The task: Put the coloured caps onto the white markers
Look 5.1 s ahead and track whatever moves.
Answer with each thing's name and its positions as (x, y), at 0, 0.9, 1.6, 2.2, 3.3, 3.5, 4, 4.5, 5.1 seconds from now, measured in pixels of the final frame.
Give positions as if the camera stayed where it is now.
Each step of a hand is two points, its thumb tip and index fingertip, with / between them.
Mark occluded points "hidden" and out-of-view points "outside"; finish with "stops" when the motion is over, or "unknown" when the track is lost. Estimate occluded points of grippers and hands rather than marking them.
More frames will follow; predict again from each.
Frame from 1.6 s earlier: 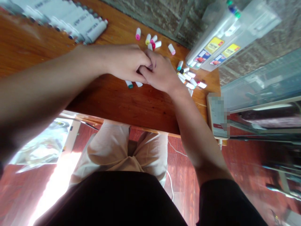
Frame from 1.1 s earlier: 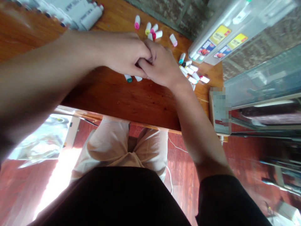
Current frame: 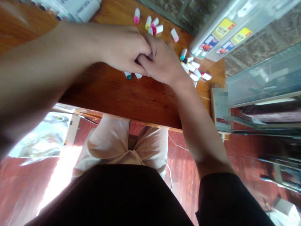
left hand: (144, 69)/(137, 67) (142, 70)/(137, 68) (145, 70)/(144, 73) (145, 69)/(146, 73) (146, 69)/(146, 72) (146, 69)/(146, 73) (146, 70)/(144, 74) (145, 70)/(140, 72) (142, 71)/(140, 73)

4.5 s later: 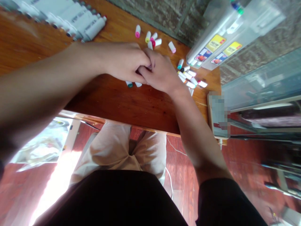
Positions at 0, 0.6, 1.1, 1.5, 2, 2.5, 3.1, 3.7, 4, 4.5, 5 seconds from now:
left hand: (145, 79)/(140, 80) (143, 80)/(140, 82) (145, 80)/(143, 82) (145, 80)/(143, 82) (146, 81)/(144, 82) (147, 80)/(146, 83) (145, 79)/(143, 82) (144, 78)/(137, 79) unknown
right hand: (137, 66)/(142, 67) (138, 68)/(142, 68) (141, 67)/(142, 68) (140, 66)/(140, 67) (141, 66)/(139, 66) (142, 66)/(139, 66) (141, 66)/(140, 67) (139, 68)/(139, 69) (137, 70)/(133, 70) (139, 69)/(135, 67) (132, 60)/(130, 60)

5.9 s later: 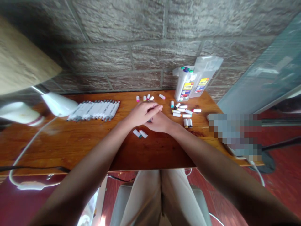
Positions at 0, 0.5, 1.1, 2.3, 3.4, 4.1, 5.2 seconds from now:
white marker cap with teal end: (150, 120) (147, 119) hidden hidden (159, 101) (168, 101) (163, 104)
white marker cap: hidden hidden (155, 99) (156, 100) (147, 90) (147, 92) (158, 109)
left hand: (161, 107)/(161, 113) (156, 105)/(148, 114) (152, 99)/(153, 103) (155, 103)/(156, 102) (147, 89)/(146, 87) (151, 92)/(148, 87) (162, 110)/(162, 108)
right hand: (142, 120)/(137, 114) (143, 124)/(142, 123) (154, 99)/(155, 89) (156, 95)/(156, 90) (152, 90)/(155, 100) (166, 74)/(169, 100) (157, 96)/(150, 98)

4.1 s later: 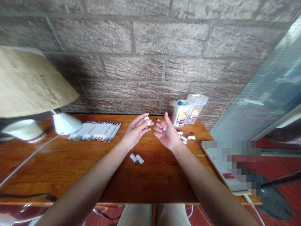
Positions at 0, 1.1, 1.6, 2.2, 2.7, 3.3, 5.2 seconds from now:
white marker cap with teal end: (165, 129) (160, 132) (160, 135) (159, 137) (159, 136) (159, 136) (161, 139)
white marker cap: (147, 121) (156, 137) (156, 142) (155, 143) (156, 142) (155, 143) (158, 149)
left hand: (151, 121)/(149, 115) (159, 138)/(160, 136) (158, 143)/(159, 142) (159, 143)/(158, 144) (159, 142)/(158, 143) (158, 142)/(161, 141) (159, 148)/(157, 148)
right hand: (164, 109)/(166, 128) (155, 125)/(149, 126) (153, 127)/(141, 126) (157, 122)/(139, 130) (157, 122)/(140, 129) (156, 123)/(139, 133) (150, 128)/(137, 134)

